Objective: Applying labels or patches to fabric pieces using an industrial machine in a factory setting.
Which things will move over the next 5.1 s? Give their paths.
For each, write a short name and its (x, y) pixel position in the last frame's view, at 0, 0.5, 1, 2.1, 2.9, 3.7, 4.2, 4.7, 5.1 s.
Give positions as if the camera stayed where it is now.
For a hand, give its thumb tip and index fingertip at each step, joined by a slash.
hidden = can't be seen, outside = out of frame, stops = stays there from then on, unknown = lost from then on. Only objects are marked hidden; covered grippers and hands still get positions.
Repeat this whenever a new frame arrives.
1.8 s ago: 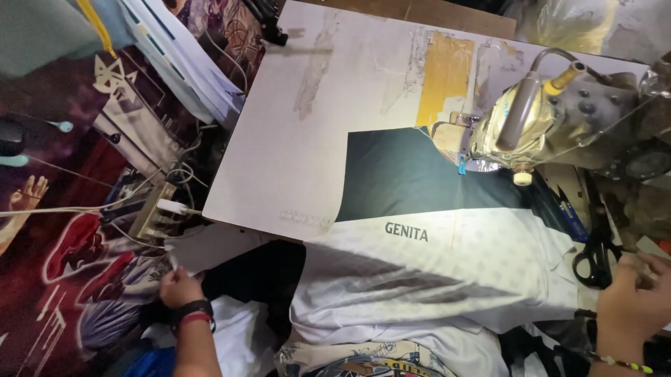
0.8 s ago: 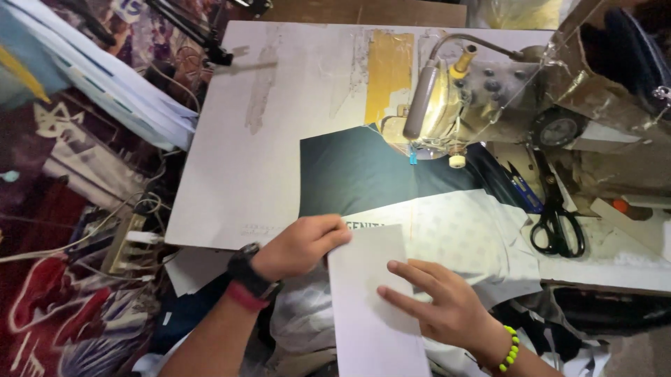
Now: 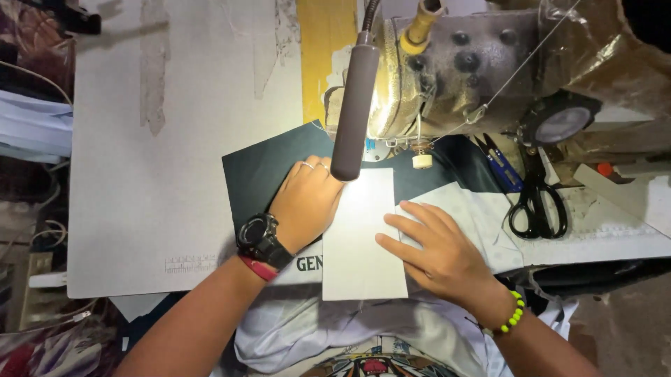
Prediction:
black and white jersey fabric panel: (369, 262) (369, 262) (369, 262) (370, 241) (373, 239) (372, 243) (373, 226) (371, 220) (373, 231)
white rectangular fabric patch: (363, 235) (364, 229) (362, 220) (361, 204) (364, 203) (365, 206) (366, 190) (359, 183) (357, 194)
left hand: (340, 180)/(340, 185) (336, 176)/(336, 182) (330, 168)/(332, 175) (368, 190)/(355, 150) (369, 189)/(363, 149) (371, 194)/(366, 150) (370, 178)/(363, 145) (368, 176)/(361, 140) (366, 279)/(362, 282)
right hand: (399, 250)/(376, 239) (402, 243)/(375, 233) (405, 244)/(375, 224) (383, 208)/(383, 160) (581, 168)/(599, 161) (584, 196)/(610, 171) (597, 190)/(617, 169) outside (511, 250)/(516, 248)

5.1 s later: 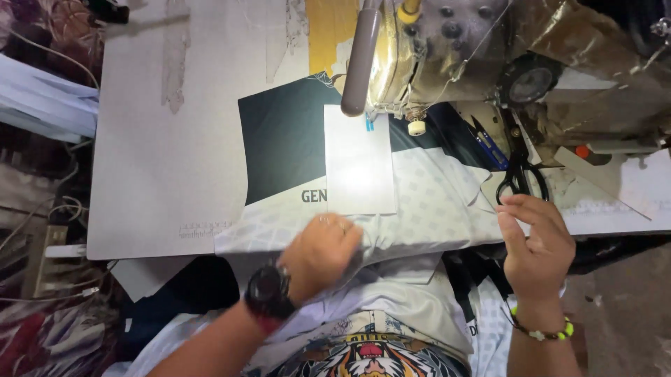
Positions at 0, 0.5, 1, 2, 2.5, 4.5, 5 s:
left hand: (366, 235)/(363, 239) (359, 202)/(371, 184) (359, 187)/(366, 181) (365, 212)/(365, 205) (367, 203)/(364, 202) (365, 195)/(357, 202) (366, 197)/(357, 202)
right hand: (496, 212)/(500, 210) (385, 222)/(409, 170) (378, 234)/(396, 168) (370, 239)/(382, 175) (381, 204)/(383, 202) unknown

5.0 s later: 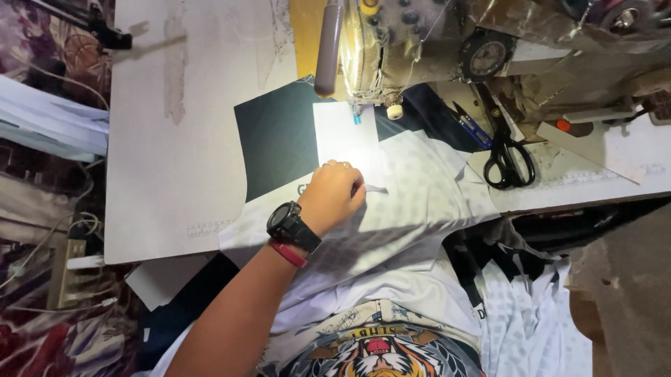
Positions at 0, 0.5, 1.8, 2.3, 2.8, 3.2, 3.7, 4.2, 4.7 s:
left hand: (363, 185)/(356, 190) (362, 194)/(359, 194) (363, 196)/(357, 194) (362, 196)/(356, 194) (359, 198)/(358, 195) (365, 192)/(361, 191) (367, 195)/(366, 190) (365, 201)/(368, 188) (362, 193)/(364, 179)

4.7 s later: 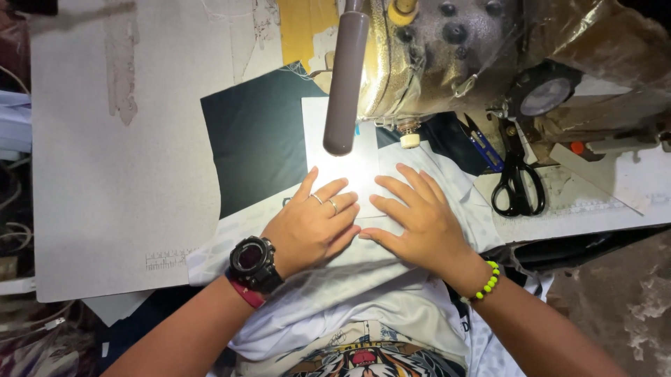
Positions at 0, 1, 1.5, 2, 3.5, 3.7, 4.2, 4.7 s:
black and white jersey fabric panel: (361, 201) (360, 148) (358, 138) (356, 139) (354, 139) (353, 147) (383, 182) (359, 150)
white rectangular fabric patch: (343, 158) (328, 92) (329, 77) (330, 77) (314, 83) (310, 90) (327, 158) (367, 187)
left hand: (358, 225)/(361, 207) (348, 161)/(348, 141) (342, 154)/(348, 134) (334, 128)/(339, 122) (331, 136)/(344, 90) (334, 92)/(347, 65) (321, 146)/(295, 158) (338, 186)/(313, 135)
right hand: (362, 232)/(371, 201) (361, 168)/(367, 136) unknown

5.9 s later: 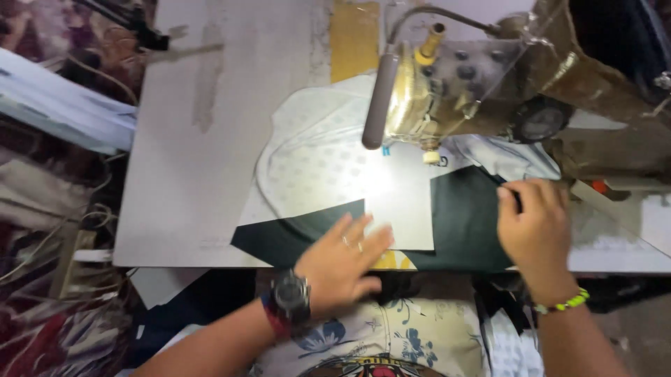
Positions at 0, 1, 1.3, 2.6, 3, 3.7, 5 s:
blue thread snips: hidden hidden (552, 221) (402, 261) (592, 204) (584, 212) (584, 212)
left hand: (382, 284)/(392, 236) (394, 263)/(367, 263) (378, 255)/(368, 264) (383, 288)/(376, 292) (362, 268)/(352, 262) (371, 189)/(362, 155) (388, 250)/(392, 233)
right hand: (500, 192)/(500, 193) (523, 202)/(527, 192) (555, 238)/(562, 217) (412, 272)/(416, 259) (583, 222)/(589, 200) (459, 156)/(461, 155) (407, 258)/(411, 258)

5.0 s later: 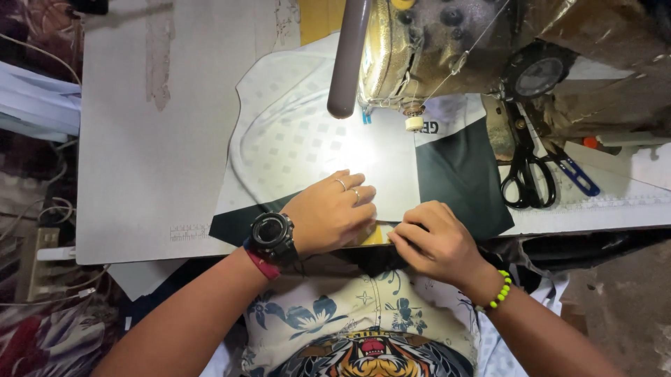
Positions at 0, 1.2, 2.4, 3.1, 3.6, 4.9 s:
black and white jersey fabric panel: (365, 136) (365, 136) (364, 134) (364, 131) (362, 132) (361, 111)
white rectangular fabric patch: (386, 165) (380, 164) (384, 167) (382, 167) (382, 168) (382, 150)
left hand: (374, 224)/(377, 207) (367, 232)/(383, 203) (368, 203)/(360, 157) (362, 204)/(362, 158) (362, 203)/(363, 155) (362, 182)/(367, 128)
right hand: (394, 232)/(397, 232) (388, 187)/(377, 178) (386, 238)/(378, 216) (383, 242)/(376, 218) (385, 240)/(377, 217) (380, 216)/(377, 195)

